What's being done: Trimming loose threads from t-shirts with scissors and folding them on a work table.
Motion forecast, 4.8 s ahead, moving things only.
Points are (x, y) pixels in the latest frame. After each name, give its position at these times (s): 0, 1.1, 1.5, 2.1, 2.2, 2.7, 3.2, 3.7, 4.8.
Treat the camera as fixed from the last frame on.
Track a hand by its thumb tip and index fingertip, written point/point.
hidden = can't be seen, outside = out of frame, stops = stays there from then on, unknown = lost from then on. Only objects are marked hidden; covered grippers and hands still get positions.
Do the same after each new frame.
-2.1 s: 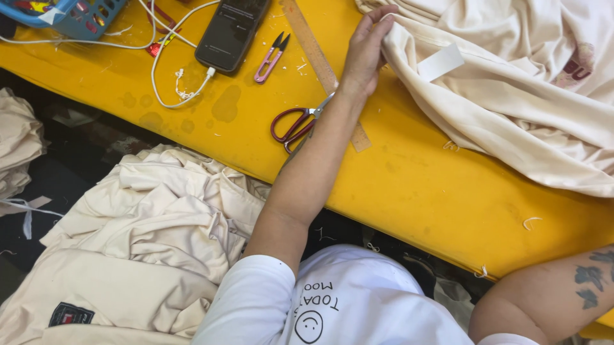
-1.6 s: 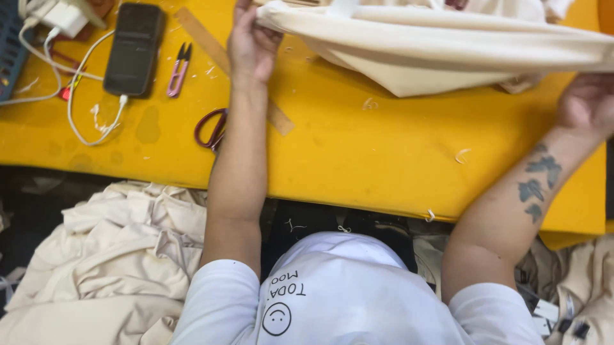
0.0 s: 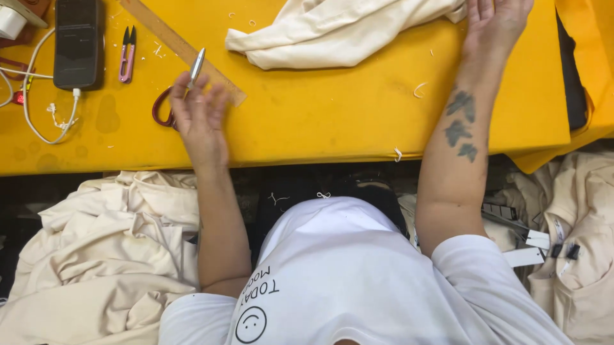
cream t-shirt: hidden (368, 19) (362, 23) (371, 18) (372, 16) (373, 15) (379, 16) (384, 16) (328, 24)
red-handled scissors: (186, 92) (266, 19) (264, 53) (288, 32) (296, 30) (303, 27) (305, 23) (305, 19) (213, 21)
left hand: (202, 94)/(189, 78) (264, 33)/(253, 14) (263, 68)/(248, 53) (282, 53)/(279, 25) (285, 52)/(287, 23) (283, 48)/(294, 18) (283, 45)/(295, 19) (292, 41)/(297, 14) (207, 41)/(201, 17)

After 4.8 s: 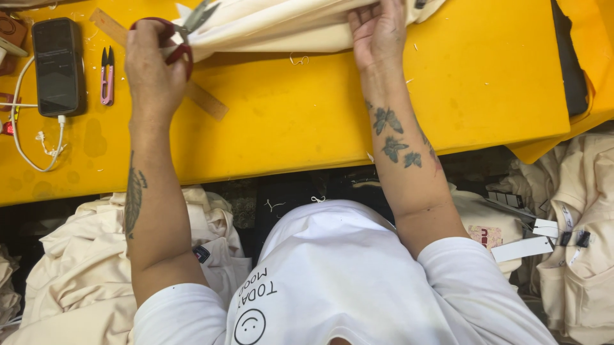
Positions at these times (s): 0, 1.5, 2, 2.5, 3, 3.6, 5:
cream t-shirt: (302, 24) (271, 31) (263, 27) (238, 33) (234, 33) (251, 21) (253, 27)
red-handled scissors: (179, 34) (301, 34) (299, 35) (300, 27) (298, 39) (289, 48) (290, 53)
left hand: (176, 55)/(166, 32) (277, 62)/(292, 26) (274, 58)/(287, 31) (305, 39)/(302, 17) (283, 64)/(288, 28) (271, 74)/(277, 39) (275, 80)/(280, 52)
right hand: outside (343, 29)/(345, 13) (340, 28)/(342, 12) (328, 37)/(332, 13) (339, 29)/(343, 15) (333, 35)/(335, 19) (324, 41)/(327, 23)

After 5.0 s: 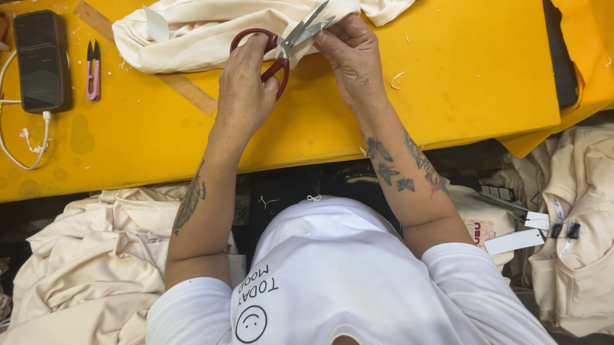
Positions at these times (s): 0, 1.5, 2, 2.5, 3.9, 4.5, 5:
cream t-shirt: (245, 21) (355, 68) (328, 88) (305, 114) (311, 98) stops
red-handled scissors: (282, 48) (131, 66) (130, 79) stops
left hand: (268, 76)/(272, 47) (169, 65)/(164, 60) (212, 111)/(227, 86) (236, 121)/(252, 99) (244, 78)/(246, 74) (255, 90)/(260, 88) (255, 90)/(259, 85)
right hand: (317, 35)/(320, 17) (593, 56)/(589, 40) (477, 12)/(477, 11) (285, 33)/(285, 23) unknown

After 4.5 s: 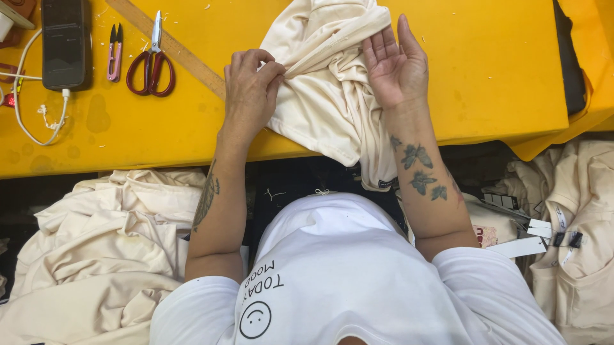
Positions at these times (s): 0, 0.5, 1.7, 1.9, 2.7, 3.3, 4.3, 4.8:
cream t-shirt: (331, 81) (330, 81) (371, 89) (368, 85) (368, 102) (360, 90) (357, 71) (356, 63)
left hand: (277, 75)/(282, 72) (276, 75)/(281, 71) (261, 50)/(263, 33) (317, 85)/(309, 54) (238, 22)/(238, 44) (284, 102)/(285, 73) unknown
right hand: (403, 22)/(389, 19) (354, 87)/(358, 69) (407, 23)/outside (369, 36)/(392, 7) (435, 38)/(427, 53) (424, 94)/(425, 71) unknown

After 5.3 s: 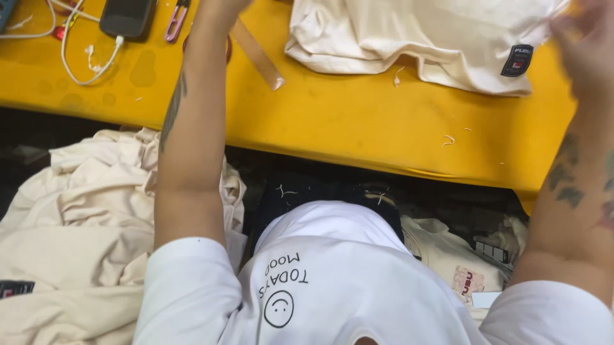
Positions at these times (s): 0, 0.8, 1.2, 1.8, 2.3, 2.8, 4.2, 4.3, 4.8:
cream t-shirt: (417, 38) (399, 55) (396, 68) (394, 67) (396, 67) (401, 70) (369, 61) (362, 63) (363, 65)
left hand: (291, 3)/outside (269, 52)/(270, 26) (268, 40)/(269, 39) (279, 51)/(277, 46) (275, 34)/(268, 40) (274, 29)/(264, 40) (292, 51)/(290, 53) (273, 45)/(271, 49) (214, 46)/(202, 39)
right hand: (555, 17)/(576, 13) (541, 88)/(552, 90) (482, 111)/(501, 105) (529, 101)/(533, 85) (547, 103)/(572, 82) (523, 80)/(546, 72) (448, 12)/(451, 12) (452, 13)/(447, 12) (424, 33)/(418, 24)

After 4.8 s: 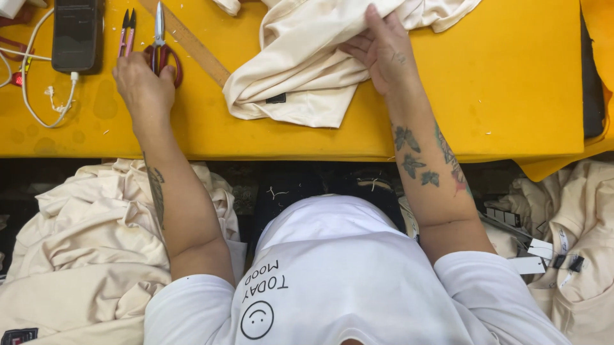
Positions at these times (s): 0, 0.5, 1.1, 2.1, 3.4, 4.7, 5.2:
cream t-shirt: (321, 53) (327, 45) (330, 40) (334, 38) stops
red-handled scissors: (160, 50) (228, 72) (251, 71) (276, 74) (282, 68) (282, 72) (274, 72)
left hand: (164, 64)/(149, 58) (264, 90)/(246, 76) (253, 94)/(238, 65) (259, 100)/(262, 75) (265, 97)/(264, 72) (267, 100)/(266, 76) (263, 103)/(261, 78)
right hand: (369, 9)/outside (328, 49)/(323, 39) (318, 50)/(320, 38) (312, 59)/(308, 42) (317, 50)/(319, 34) stops

